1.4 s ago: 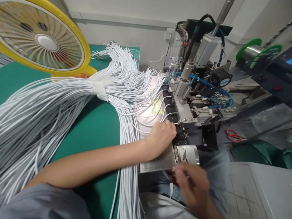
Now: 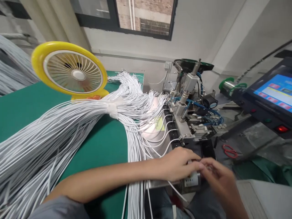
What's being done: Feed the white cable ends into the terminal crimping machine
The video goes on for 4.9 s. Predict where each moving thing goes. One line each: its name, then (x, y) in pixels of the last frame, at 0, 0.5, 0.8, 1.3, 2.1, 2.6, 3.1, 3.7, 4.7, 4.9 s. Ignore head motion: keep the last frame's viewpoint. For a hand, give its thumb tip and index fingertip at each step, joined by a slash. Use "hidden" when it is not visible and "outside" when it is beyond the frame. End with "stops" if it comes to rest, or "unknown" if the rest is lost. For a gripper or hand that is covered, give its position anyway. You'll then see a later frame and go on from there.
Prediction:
white cable: (201, 162) (200, 149) (201, 150) (201, 151) (197, 149) (194, 147) (197, 149) (191, 147) stops
left hand: (204, 164)/(203, 167) (200, 151)/(200, 157) (198, 151)/(200, 156) (197, 153)/(199, 158) (196, 151)/(197, 155) (191, 149)/(187, 153) (197, 153)/(198, 157) (188, 150)/(188, 151) (179, 151)/(185, 148) (179, 151)/(186, 148)
right hand: (197, 166)/(198, 169) (200, 150)/(198, 150) (202, 150)/(199, 154) (202, 150)/(198, 156) (199, 147)/(195, 152) (198, 149)/(198, 160) (199, 147)/(194, 152) (193, 147)/(192, 148) (190, 145)/(190, 148) (190, 146)/(191, 149)

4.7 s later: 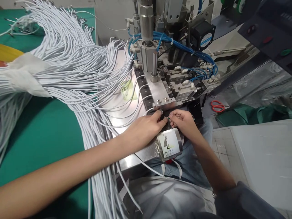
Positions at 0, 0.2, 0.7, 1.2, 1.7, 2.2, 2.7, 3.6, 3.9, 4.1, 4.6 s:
white cable: (167, 119) (167, 119) (161, 121) (148, 109) stops
white cable: (148, 167) (148, 167) (148, 167) (162, 157) (170, 131) (172, 128) (170, 126) (170, 124) (169, 120) (167, 119) (168, 118)
left hand: (154, 126)/(164, 120) (155, 126)/(165, 120) (147, 126)/(148, 130) (166, 132)/(168, 131) (168, 129)/(171, 135) (169, 129)/(171, 134) (169, 129)/(167, 134) (168, 127)/(170, 130) (165, 124)/(164, 126) (163, 123)/(164, 125) (157, 124)/(165, 122)
right hand: (169, 116)/(169, 118) (168, 117)/(170, 120) (183, 117)/(181, 124) (158, 160)/(159, 168) (174, 129)/(172, 126) (174, 125)/(171, 126) (173, 123)/(167, 128) (175, 119)/(170, 128) (172, 117)/(172, 120) (171, 119)/(171, 122) (170, 118)/(171, 121)

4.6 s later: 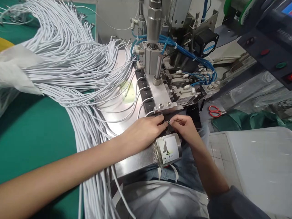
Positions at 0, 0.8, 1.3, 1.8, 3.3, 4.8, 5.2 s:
white cable: (168, 122) (168, 122) (160, 127) (146, 115) stops
white cable: (123, 198) (123, 198) (123, 198) (138, 181) (177, 137) (168, 123) (168, 123)
left hand: (157, 128)/(165, 126) (157, 128)/(165, 124) (144, 132)/(145, 137) (161, 135)/(163, 139) (168, 140)/(167, 139) (153, 130)/(165, 124) (154, 129)/(164, 123)
right hand: (170, 122)/(171, 125) (168, 121)/(169, 123) (172, 118)/(174, 125) (140, 192)/(136, 201) (179, 138)/(175, 144) (170, 121)/(170, 124) (169, 120)/(170, 122)

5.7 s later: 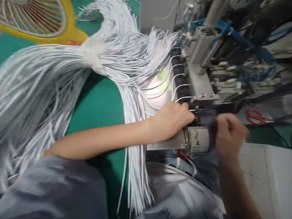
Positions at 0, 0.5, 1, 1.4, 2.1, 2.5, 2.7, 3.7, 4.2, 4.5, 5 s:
white cable: (193, 111) (186, 100) stops
white cable: hidden (147, 173) (205, 132) (210, 114) (206, 113) (203, 113) (204, 116) (197, 113) (197, 112) (191, 112) (178, 102)
left hand: (178, 113)/(177, 119) (176, 106)/(176, 110) (214, 138)/(205, 136) (208, 117)/(210, 121) (203, 114)/(206, 119) (199, 114)/(199, 118) (203, 117)/(201, 123) (183, 115)/(194, 113) (185, 115)/(192, 114) (178, 115)/(177, 118) (176, 107)/(177, 111)
right hand: (216, 118)/(212, 123) (144, 162)/(145, 168) (196, 141)/(193, 143) (217, 112)/(212, 114) (214, 111)/(207, 116) (214, 112)/(209, 124) (213, 112)/(206, 121) (201, 111)/(199, 115) (198, 110)/(199, 115) (211, 114)/(209, 121) (143, 161)/(141, 166)

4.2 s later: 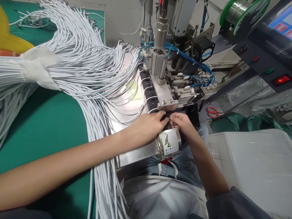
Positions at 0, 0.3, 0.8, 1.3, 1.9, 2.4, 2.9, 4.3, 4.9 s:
white cable: (169, 119) (163, 120) (151, 111) stops
white cable: hidden hidden (127, 184) (153, 160) (184, 132) (178, 131) (178, 129) (170, 120) (169, 120)
left hand: (158, 124)/(165, 121) (151, 125)/(151, 128) (148, 118)/(151, 121) (178, 156)/(174, 157) (178, 138)/(183, 139) (176, 135)/(179, 141) (171, 134)/(175, 136) (167, 124)/(168, 125) (158, 125)/(164, 123)
right hand: (169, 117)/(171, 121) (179, 119)/(178, 125) (118, 185)/(117, 191) unknown

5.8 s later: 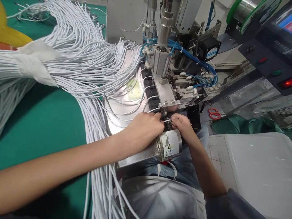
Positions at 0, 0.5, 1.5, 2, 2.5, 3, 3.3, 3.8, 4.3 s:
white cable: (167, 120) (166, 120) (154, 109) stops
white cable: hidden hidden (179, 139) (181, 134) (180, 131) (178, 129) (180, 129) (176, 127) (178, 130)
left hand: (153, 126)/(156, 127) (152, 127)/(152, 131) (184, 146)/(179, 143) (178, 135)/(178, 141) (174, 133)/(181, 139) (175, 132)/(179, 135) (173, 132)/(177, 135) (171, 131)/(164, 134) (176, 134)/(179, 137)
right hand: (171, 117)/(174, 123) (176, 121)/(168, 123) (173, 145)/(177, 147) (186, 133)/(181, 132) (185, 131)/(182, 140) (184, 128)/(177, 131) (183, 129)/(179, 137) (180, 128)/(180, 141) (183, 128)/(179, 126)

